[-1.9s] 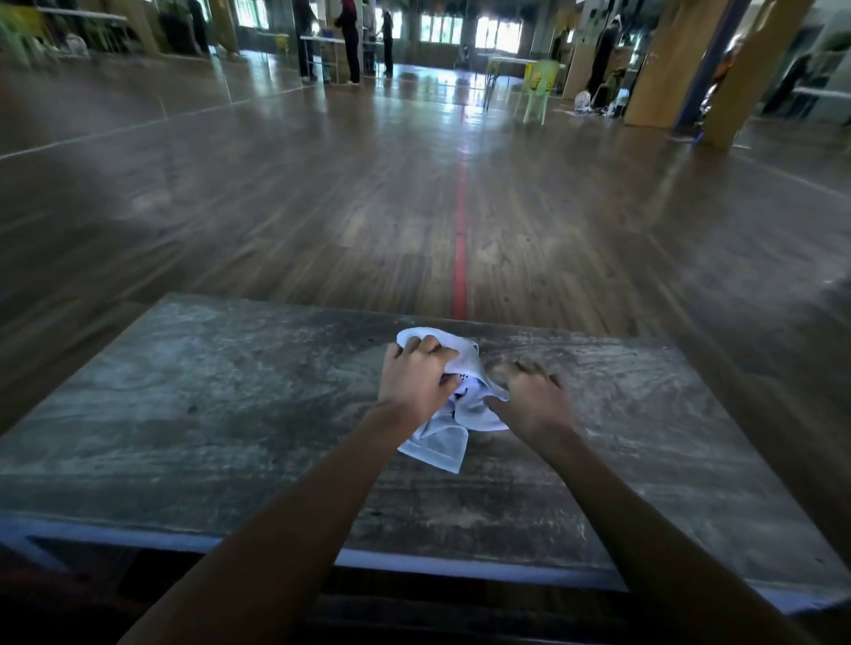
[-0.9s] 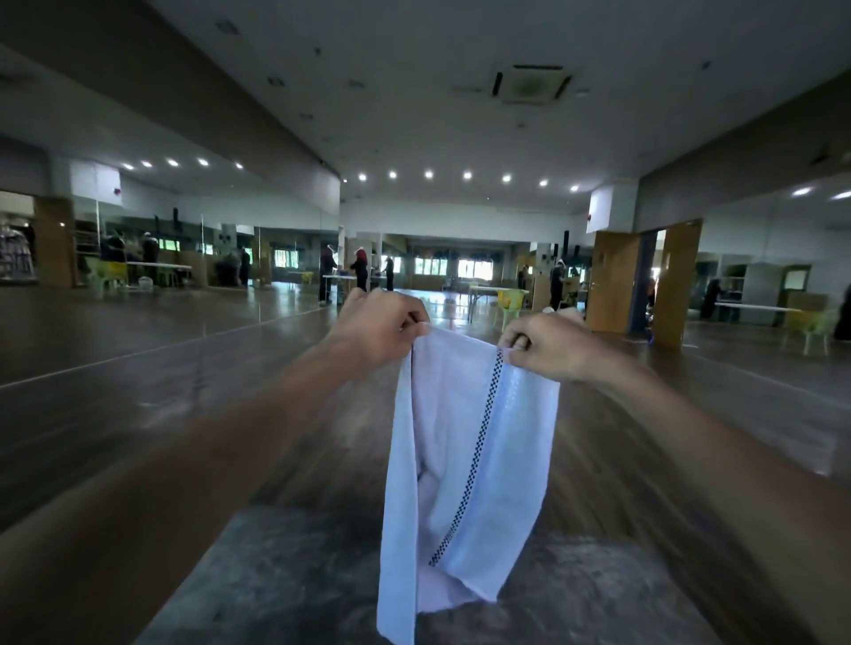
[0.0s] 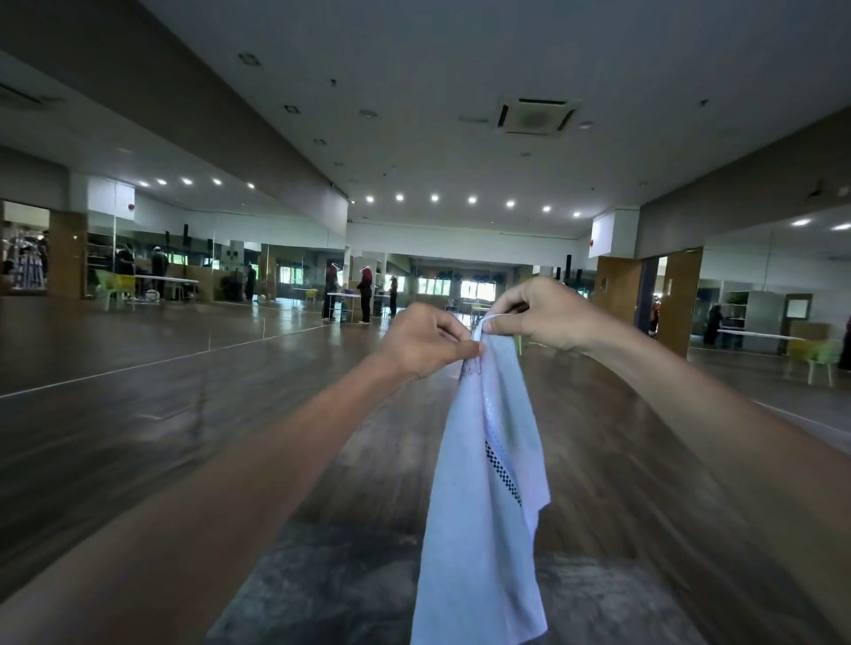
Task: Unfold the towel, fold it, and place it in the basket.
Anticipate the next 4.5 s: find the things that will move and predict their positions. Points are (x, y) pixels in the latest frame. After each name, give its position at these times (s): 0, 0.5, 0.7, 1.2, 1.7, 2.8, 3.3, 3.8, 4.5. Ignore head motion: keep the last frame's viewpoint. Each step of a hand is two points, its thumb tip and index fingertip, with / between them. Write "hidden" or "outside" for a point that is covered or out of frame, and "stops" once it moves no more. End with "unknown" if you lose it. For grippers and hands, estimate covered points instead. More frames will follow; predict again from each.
white towel with checkered stripe: (481, 492) (452, 463) (450, 465) (452, 461) (487, 454) (486, 381) (480, 528) outside outside
left hand: (484, 350)/(473, 349) (475, 301)/(465, 305) (468, 269)/(463, 278) (388, 253)/(384, 262) (367, 262)/(362, 270) (402, 255)/(399, 258) unknown
right hand: (483, 324)/(483, 326) (499, 323)/(500, 325) (478, 346)/(474, 340) (559, 372)/(561, 378) (610, 294)/(606, 287) (600, 283)/(602, 282) unknown

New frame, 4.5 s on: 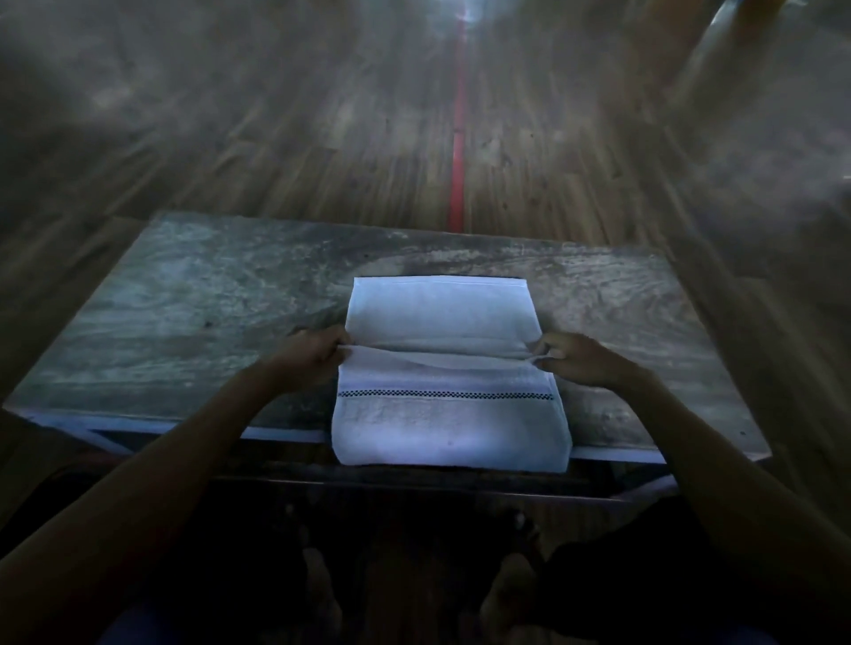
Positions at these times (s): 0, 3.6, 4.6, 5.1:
white towel with checkered stripe: (449, 386) (453, 407) (452, 375) (456, 367)
left hand: (347, 350)/(342, 353) (331, 391)/(336, 389) (356, 328)/(362, 315) (361, 312)/(362, 308)
right hand: (533, 364)/(541, 365) (576, 408)/(572, 408) (550, 341)/(549, 335) (556, 338)/(553, 335)

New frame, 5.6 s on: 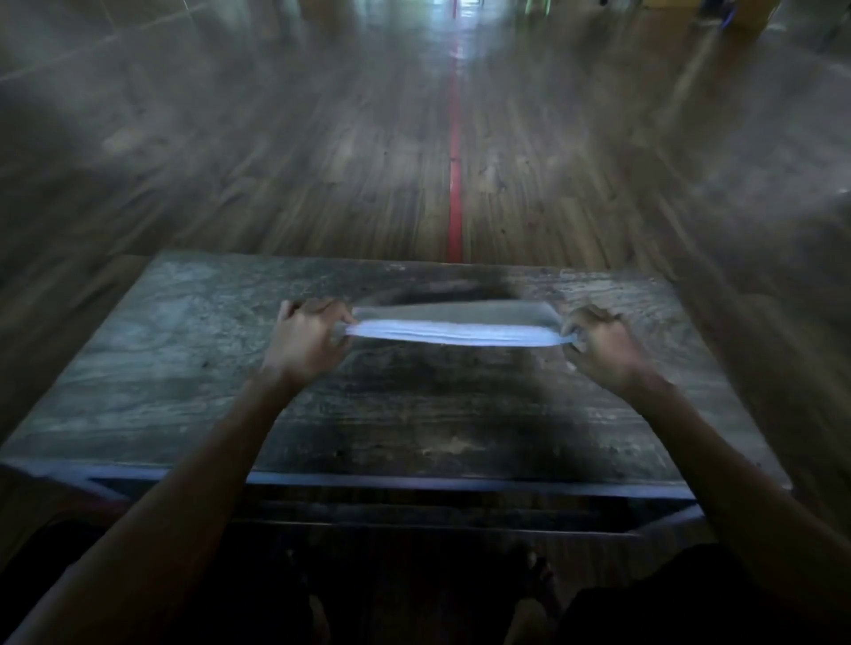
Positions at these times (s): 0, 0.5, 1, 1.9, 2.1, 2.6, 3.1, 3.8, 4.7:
white towel with checkered stripe: (456, 326) (464, 397) (466, 406) (467, 402) (460, 404) (454, 404) (432, 403) stops
left hand: (351, 336)/(346, 326) (345, 441)/(348, 431) (434, 466)/(422, 432) (411, 400)/(390, 374) (377, 415)/(340, 387) (363, 432)/(337, 457) (341, 425)/(333, 434) (424, 423)/(418, 408) (488, 446)/(489, 434)
right hand: (568, 351)/(567, 336) (586, 454)/(582, 438) (497, 480)/(515, 436) (516, 404)/(542, 371) (530, 382)/(548, 358) (372, 350)/(368, 341) (352, 344)/(348, 344) (450, 323)/(456, 338) (480, 354)/(479, 355)

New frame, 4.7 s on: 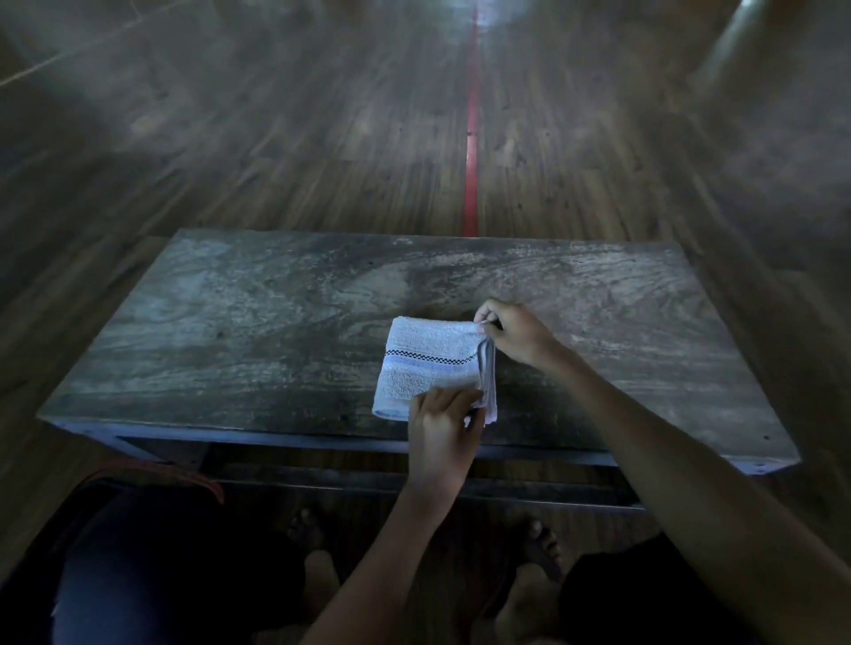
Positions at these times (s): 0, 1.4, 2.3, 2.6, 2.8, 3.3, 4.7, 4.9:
white towel with checkered stripe: (435, 368) (455, 394) (453, 393) (452, 389) (454, 389) (456, 387) (432, 375) (432, 376)
left hand: (483, 412)/(485, 401) (415, 373)/(404, 354) (390, 351)/(392, 355) (388, 345)/(389, 349) (387, 349)/(387, 352) (409, 354)/(415, 341) (417, 431)/(414, 421) (425, 432)/(424, 424)
right hand: (481, 325)/(480, 326) (466, 351)/(468, 318) (479, 340)/(478, 335) (472, 334)/(472, 332) (470, 333)/(471, 332) (467, 341)/(479, 335) (410, 368)/(414, 323) (409, 366)/(414, 323)

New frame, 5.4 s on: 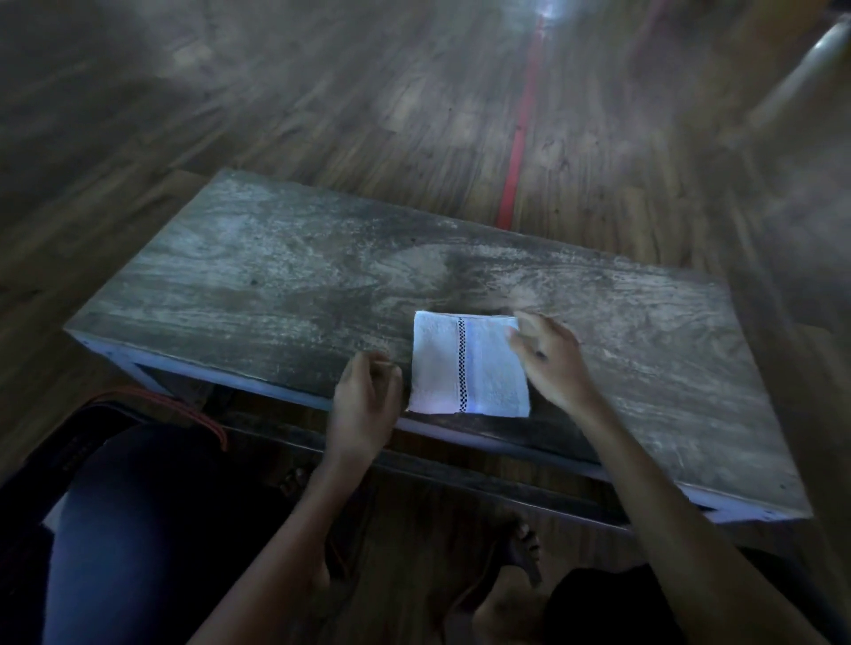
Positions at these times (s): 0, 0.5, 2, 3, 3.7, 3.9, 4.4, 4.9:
white towel with checkered stripe: (469, 364) (472, 362) (464, 363) (473, 358) (339, 320) (196, 345) outside (25, 504)
left hand: (395, 368)/(387, 363) (478, 368)/(460, 343) (460, 354)/(438, 316) (430, 344)/(418, 317) (270, 308)/(256, 266) (101, 342)/(72, 297) outside outside
right hand: (508, 326)/(515, 313) (515, 400)/(527, 397) (482, 350)/(499, 318) (517, 331)/(516, 345) (393, 291)/(379, 261) (259, 303)/(235, 267) outside (49, 451)/(7, 445)

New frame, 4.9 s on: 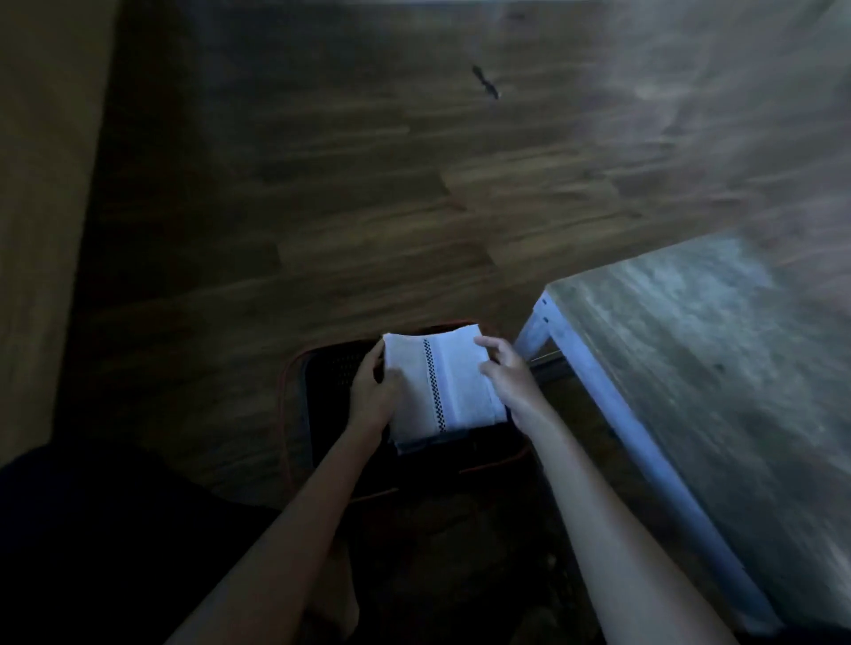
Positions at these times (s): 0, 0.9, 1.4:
white towel with checkered stripe: (443, 386) (423, 389) (424, 393)
left hand: (395, 365)/(386, 336) (397, 384)/(380, 370) (416, 394)/(401, 371)
right hand: (481, 365)/(468, 339) (455, 377)/(452, 359) (432, 386)/(446, 361)

